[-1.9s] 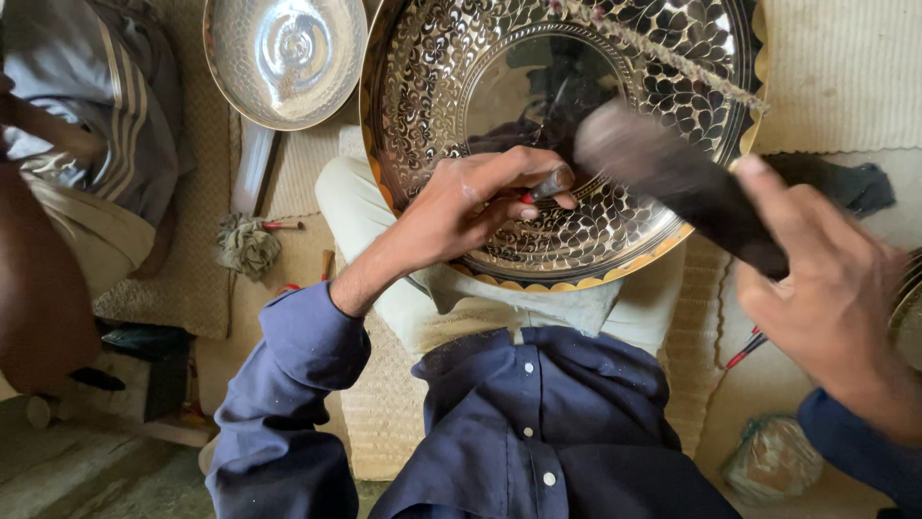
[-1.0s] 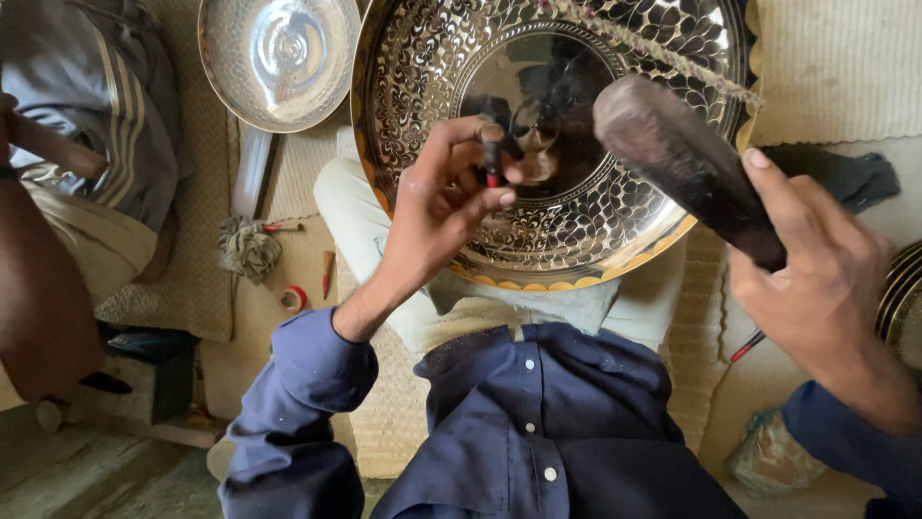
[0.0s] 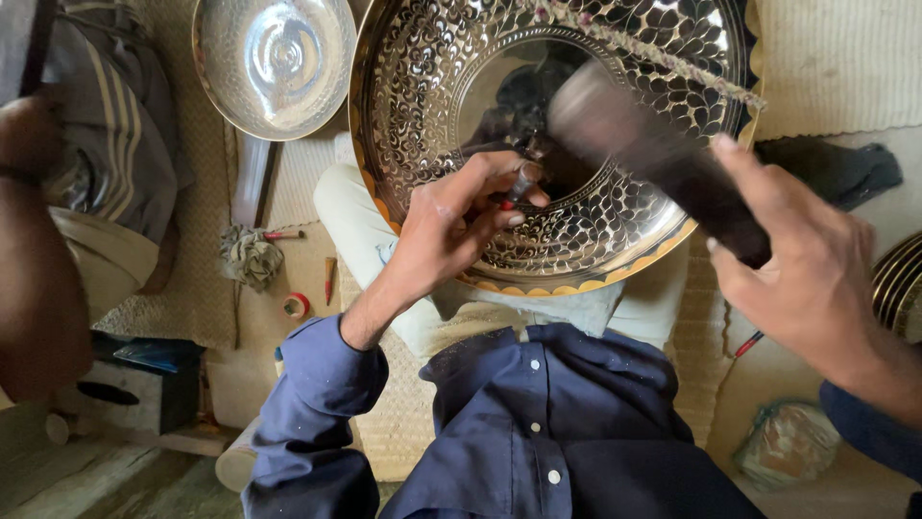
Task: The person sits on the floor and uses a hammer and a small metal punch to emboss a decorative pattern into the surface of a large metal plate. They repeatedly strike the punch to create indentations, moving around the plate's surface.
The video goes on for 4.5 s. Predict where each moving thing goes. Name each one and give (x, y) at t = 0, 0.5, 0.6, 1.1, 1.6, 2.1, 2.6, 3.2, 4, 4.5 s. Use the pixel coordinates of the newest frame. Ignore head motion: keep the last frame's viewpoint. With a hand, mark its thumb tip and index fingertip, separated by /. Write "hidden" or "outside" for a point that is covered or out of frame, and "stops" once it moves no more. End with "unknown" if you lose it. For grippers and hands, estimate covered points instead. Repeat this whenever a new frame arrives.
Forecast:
dark wooden mallet: (660, 161) (644, 182) (661, 167) (647, 186) (676, 158) (673, 149) (812, 239) (713, 195) (642, 187) (641, 170)
small metal punch with red band: (517, 189) (518, 194) (522, 190) (520, 195) (521, 197) (517, 193) (507, 198) (499, 213) (506, 211) (507, 206)
left hand: (508, 211)/(528, 163) (503, 215)/(527, 164) (506, 215)/(530, 164) (510, 216)/(530, 166) (506, 218)/(534, 168) (506, 216)/(527, 171) (514, 232)/(508, 171) (507, 235)/(494, 185) (510, 237)/(501, 183) (509, 234)/(507, 177)
right hand: (726, 232)/(711, 144) (726, 238)/(726, 149) (733, 239)/(712, 149) (738, 240)/(731, 146) (749, 240)/(725, 151) (744, 217)/(733, 130) (689, 264)/(797, 218) (714, 264)/(791, 188) (738, 247)/(690, 158) (756, 248)/(688, 171)

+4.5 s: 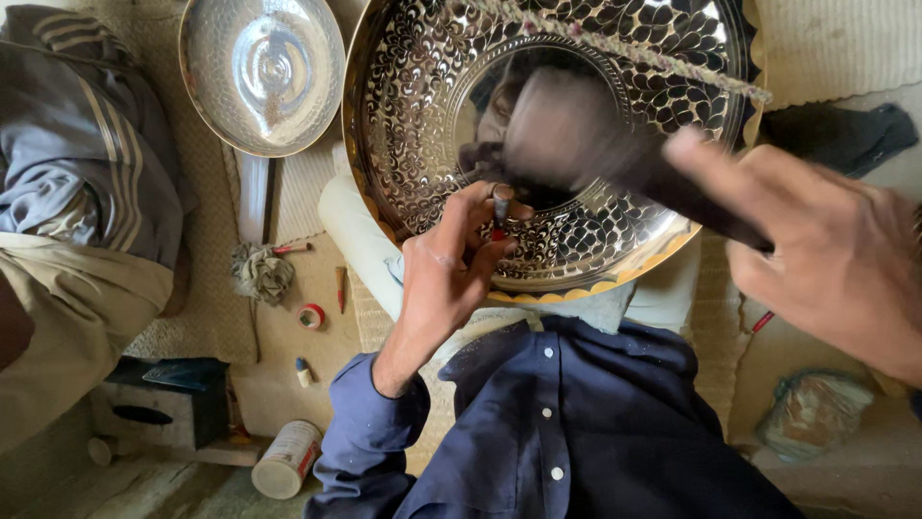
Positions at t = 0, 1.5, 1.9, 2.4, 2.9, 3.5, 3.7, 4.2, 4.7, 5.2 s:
dark wooden mallet: (634, 161) (646, 185) (658, 163) (641, 202) (655, 176) (720, 136) (635, 208) (769, 202) (856, 212) (638, 187)
small metal punch with red band: (500, 212) (505, 214) (508, 215) (509, 215) (508, 217) (509, 214) (497, 212) (531, 207) stops
left hand: (505, 238)/(497, 184) (506, 247)/(494, 187) (509, 247)/(504, 185) (507, 247)/(507, 185) (507, 248)/(510, 190) (509, 247)/(504, 187) (508, 233)/(495, 185) (528, 228)/(533, 185) (524, 226)/(537, 179) (519, 230)/(539, 183)
right hand: (758, 231)/(680, 160) (754, 229)/(713, 156) (731, 245)/(716, 152) (751, 253)/(701, 166) (754, 248)/(694, 175) (751, 237)/(771, 132) (755, 256)/(699, 186) (681, 256)/(758, 216) (734, 253)/(769, 225) (737, 242)/(706, 174)

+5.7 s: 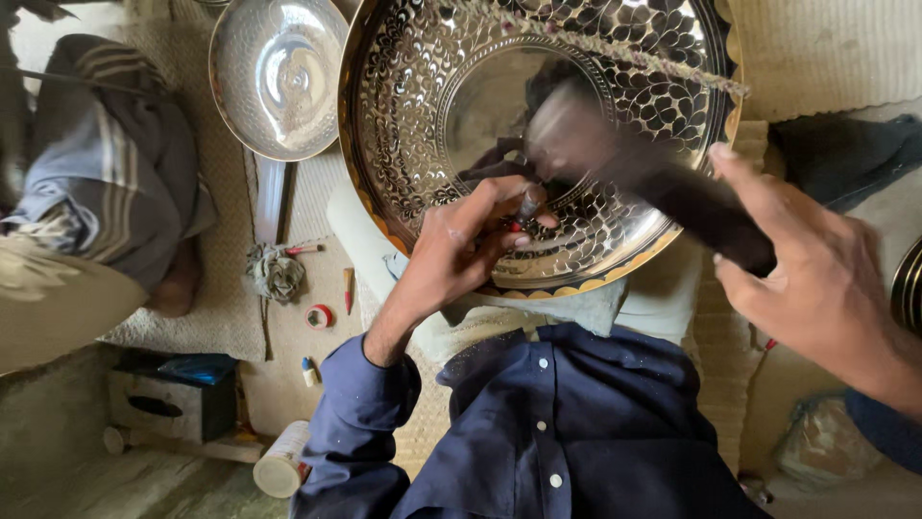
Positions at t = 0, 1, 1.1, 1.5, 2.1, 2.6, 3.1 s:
dark wooden mallet: (651, 176) (665, 177) (655, 191) (683, 154) (806, 149) (702, 142) (664, 146)
right hand: (758, 243)/(697, 180) (759, 252)/(709, 168) (744, 249)/(718, 161) (745, 243)/(705, 162) (735, 226)/(759, 187) (728, 221)/(765, 124) (720, 216)/(714, 136)

